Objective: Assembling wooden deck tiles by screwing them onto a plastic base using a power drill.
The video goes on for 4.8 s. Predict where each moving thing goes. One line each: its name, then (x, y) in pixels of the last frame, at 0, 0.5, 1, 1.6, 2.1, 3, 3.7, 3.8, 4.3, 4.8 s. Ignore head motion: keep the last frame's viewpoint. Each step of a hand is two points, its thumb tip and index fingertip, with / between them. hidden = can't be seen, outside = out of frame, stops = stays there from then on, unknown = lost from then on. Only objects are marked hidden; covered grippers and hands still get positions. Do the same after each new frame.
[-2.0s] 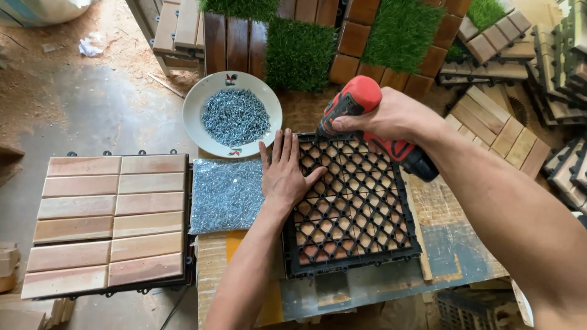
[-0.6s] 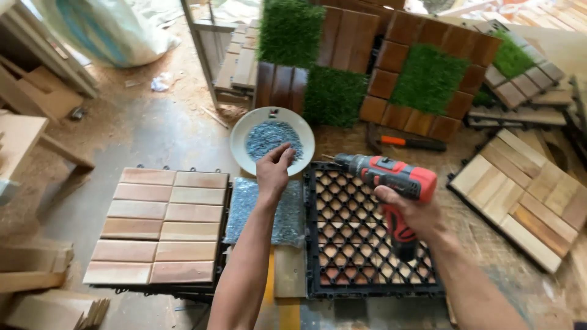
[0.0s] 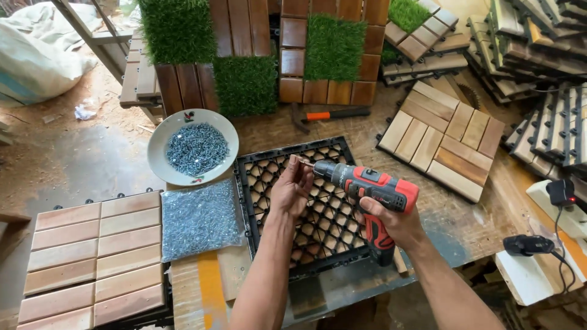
red and black cordless drill: (376, 189) (368, 165) (315, 125) (298, 113) (286, 124) (356, 180) (333, 206) (328, 220) (329, 245) (335, 234)
left hand: (295, 157)/(301, 160) (286, 165)/(287, 174) (297, 179)/(262, 154) (297, 179)/(262, 154) (296, 180)/(263, 155) (208, 149)/(204, 149) (217, 175)/(220, 167) (234, 189)/(236, 181) (251, 199)/(258, 196) (256, 209)/(264, 202)
right hand: (354, 201)/(358, 205) (340, 176)/(350, 178) (290, 142)/(301, 130) (279, 132)/(289, 126) (269, 154)/(290, 139) (357, 169)/(345, 177) (325, 207)/(322, 218) (317, 225)/(309, 225) (318, 260)/(317, 223) (328, 259)/(327, 211)

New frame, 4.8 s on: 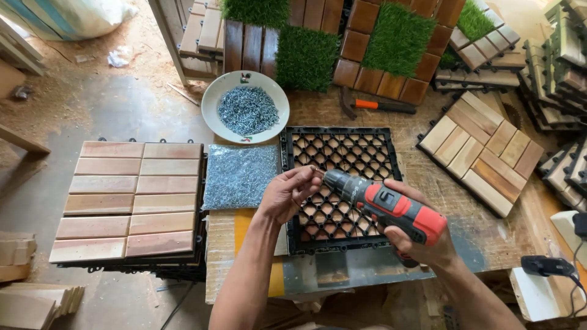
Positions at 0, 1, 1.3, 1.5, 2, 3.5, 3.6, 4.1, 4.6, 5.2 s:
red and black cordless drill: (396, 207) (408, 214) (395, 181) (381, 165) (371, 153) (409, 209) (414, 215) (435, 230) (430, 176) (395, 144)
small metal screw: (314, 169) (323, 191) (318, 172) (313, 173) (305, 166) hidden hidden hidden hidden hidden
small metal screw: hidden hidden hidden hidden hidden (327, 171) (331, 175) (353, 184) (359, 173) (338, 156)
left hand: (310, 174)/(316, 170) (318, 190)/(323, 190) (288, 151)/(290, 154) (268, 129)/(265, 124) (258, 130)/(251, 122) (312, 163)/(317, 169) (321, 168)/(327, 174) (348, 174)/(350, 182) (320, 154)/(318, 145) (264, 128)/(250, 116)
right hand: (385, 229)/(391, 185) (404, 233)/(398, 192) (380, 193)/(376, 163) (365, 174)/(363, 152) (350, 165)/(349, 144) (384, 219)/(384, 218) (407, 227)/(399, 220) (418, 246)/(425, 206) (408, 181)/(411, 178) (373, 150)/(379, 146)

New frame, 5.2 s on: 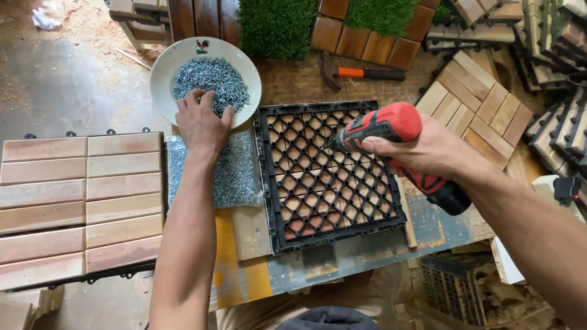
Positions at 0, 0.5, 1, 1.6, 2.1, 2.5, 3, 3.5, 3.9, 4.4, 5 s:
red and black cordless drill: (387, 132) (374, 116) (393, 141) (467, 215) (470, 200) (426, 115) (396, 93) (387, 97) (448, 151) (440, 225) (437, 231)
small metal screw: hidden hidden hidden (355, 157) (352, 144) (350, 129) hidden hidden hidden hidden hidden
left hand: (231, 108)/(213, 94) (227, 103)/(223, 101) (253, 110)/(248, 103) (347, 152)/(353, 153) (340, 150)/(345, 165) (230, 103)/(217, 92) (231, 105)/(220, 96) (222, 98)/(222, 97) (206, 88)/(206, 83) (338, 158)/(340, 160) (328, 162)/(336, 162)
right hand: (362, 143)/(368, 133) (348, 131)/(364, 133) (375, 165)/(368, 135) (461, 224)/(439, 217) (442, 206)/(437, 202) (408, 125)/(407, 116) (367, 106)/(383, 116) (361, 117)/(382, 120) (415, 155)/(417, 160) (423, 232)/(413, 228) (429, 238)/(408, 233)

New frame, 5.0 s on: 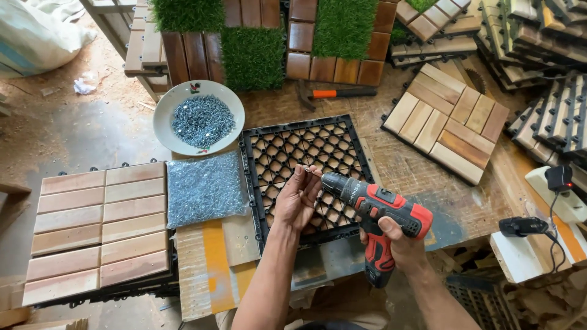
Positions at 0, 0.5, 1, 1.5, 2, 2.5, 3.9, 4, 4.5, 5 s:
red and black cordless drill: (385, 209) (388, 192) (374, 140) (359, 135) (349, 141) (317, 139) (377, 182) (371, 179) (344, 174) (340, 173)
small metal screw: (308, 170) (311, 164) (315, 156) hidden hidden hidden hidden hidden hidden hidden
left hand: (300, 167)/(308, 166) (310, 164)/(325, 173) (211, 126)/(196, 118) (220, 130)/(209, 127) (212, 132)/(212, 132) (199, 126)/(198, 121) (233, 160)/(232, 153) (219, 139)/(212, 134) (215, 137)/(206, 131) (212, 136)/(210, 133)
right hand: (378, 216)/(362, 215) (362, 203)/(366, 208) (349, 149)/(363, 153) (341, 150)/(339, 140) (335, 167)/(342, 150) (297, 160)/(307, 161) (355, 198)/(360, 190) (349, 193)/(351, 187) (327, 194)/(327, 170) (327, 191)/(333, 178)

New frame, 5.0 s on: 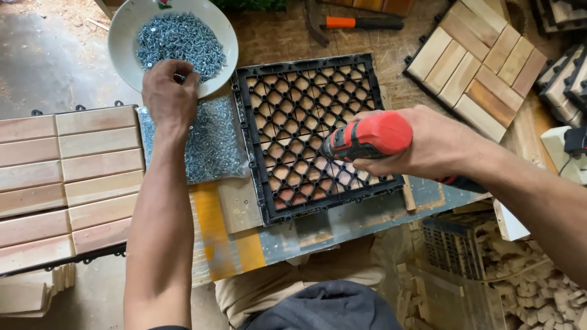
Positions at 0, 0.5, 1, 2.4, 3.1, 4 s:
red and black cordless drill: (376, 139) (404, 159) (419, 229) (444, 193) (388, 181) (375, 186)
small metal screw: hidden hidden (321, 179) (337, 172) hidden hidden
left hand: (194, 75)/(191, 70) (183, 68)/(182, 61) (304, 173)/(311, 176) (255, 116)/(254, 110) (200, 75)/(180, 66) (185, 69)/(190, 81)
right hand: (358, 163)/(363, 145) (384, 192)/(373, 131) (403, 246)/(412, 196) (418, 215)/(419, 208) (370, 208)/(355, 162) (376, 224)/(348, 171)

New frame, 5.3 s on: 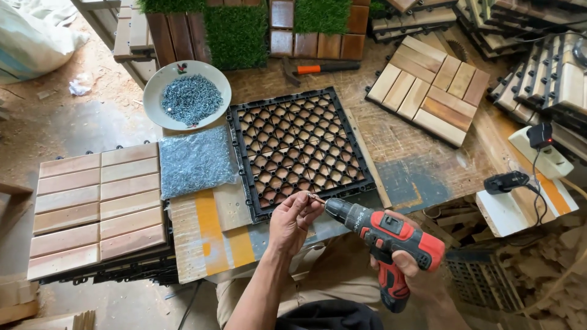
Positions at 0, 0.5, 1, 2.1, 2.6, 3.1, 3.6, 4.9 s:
red and black cordless drill: (396, 238) (388, 197) (370, 138) (332, 113) (385, 115) (438, 189) (410, 197) (393, 181)
small metal screw: (312, 196) (315, 171) (303, 147) hidden hidden hidden hidden hidden
left hand: (304, 195)/(311, 195) (308, 166)/(315, 167) (262, 179)/(267, 173) (249, 183)/(252, 178) (209, 140)/(211, 137) (189, 106)/(187, 108) (192, 105)/(187, 106) (308, 145)/(309, 140)
right hand: (394, 249)/(389, 211) (377, 222)/(375, 164) (347, 136)/(351, 155) (312, 130)/(335, 141) (373, 121)/(375, 107) (423, 203)/(436, 168) (394, 206)/(392, 195) (389, 188)/(375, 189)

